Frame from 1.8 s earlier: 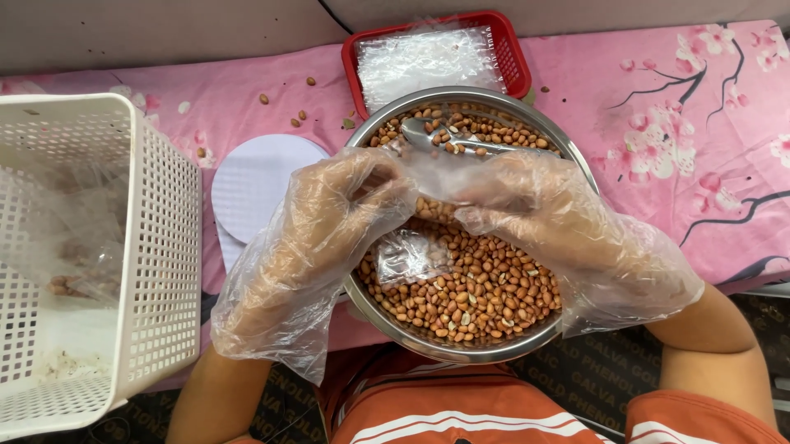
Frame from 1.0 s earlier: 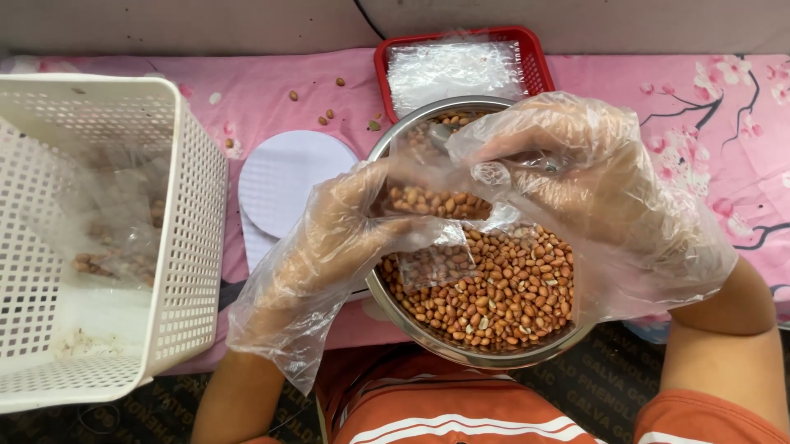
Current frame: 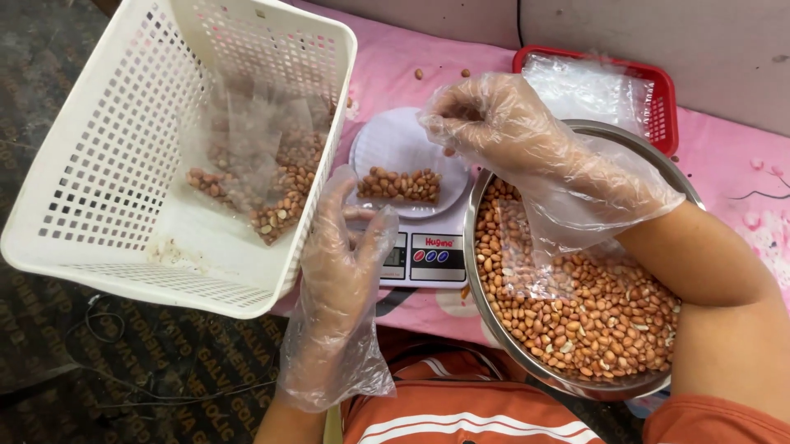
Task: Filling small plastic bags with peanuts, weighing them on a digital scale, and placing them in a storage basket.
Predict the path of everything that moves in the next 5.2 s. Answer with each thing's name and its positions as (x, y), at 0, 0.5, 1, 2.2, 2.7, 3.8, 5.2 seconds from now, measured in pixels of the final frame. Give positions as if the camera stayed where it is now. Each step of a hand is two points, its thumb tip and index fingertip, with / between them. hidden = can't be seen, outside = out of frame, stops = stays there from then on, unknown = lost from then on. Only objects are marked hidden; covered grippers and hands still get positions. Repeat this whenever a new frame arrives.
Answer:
left hand: (389, 218)/(352, 175) (372, 231)/(359, 213) (372, 231)/(361, 212) (373, 229)/(364, 212) (373, 228)/(365, 210) (373, 229)/(366, 211) (376, 236)/(379, 224)
right hand: (436, 130)/(431, 136) (433, 106)/(436, 118) (429, 103)/(437, 114) (436, 111)/(437, 108) (439, 112)/(437, 109) (429, 111)/(430, 115) unknown

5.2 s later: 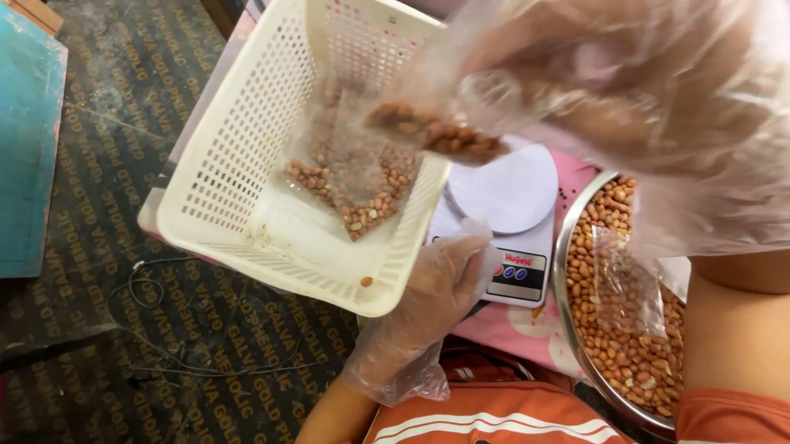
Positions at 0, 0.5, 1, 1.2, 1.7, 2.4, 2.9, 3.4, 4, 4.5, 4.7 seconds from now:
empty clear plastic bag: (697, 275) (697, 275) (697, 275) (697, 275) (697, 275) (697, 275) (697, 275) (691, 253) (781, 283) outside outside
left hand: (485, 253)/(489, 242) (476, 277)/(491, 257) (486, 268)/(472, 256) (487, 266)/(475, 246) (483, 260)/(482, 242) (533, 267)/(520, 246) (676, 279)/(693, 214) (655, 300)/(685, 216) (732, 273)/outside (779, 252)/(770, 251) (786, 251)/(769, 253)

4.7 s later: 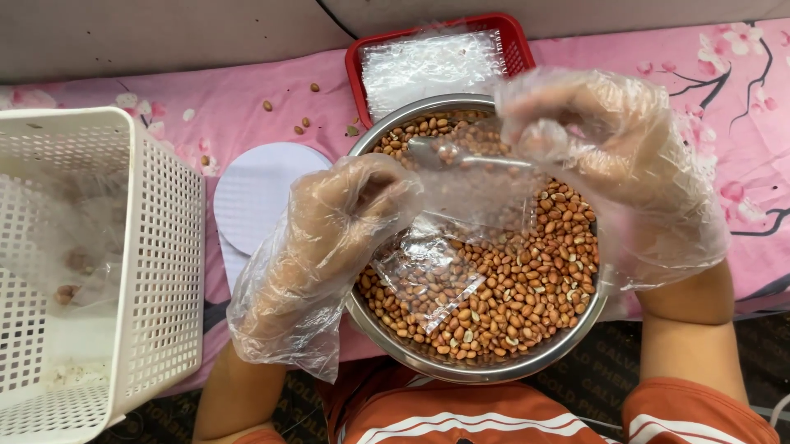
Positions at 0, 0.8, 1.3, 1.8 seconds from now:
empty clear plastic bag: (475, 185) (450, 212) (457, 223) (442, 243)
left hand: (409, 189)/(411, 194) (417, 203)/(439, 214) (437, 232)/(436, 209) (438, 234)/(419, 245)
right hand: (518, 138)/(508, 121) (479, 230)/(458, 169) (485, 192)/(493, 188) (466, 238)/(463, 224)

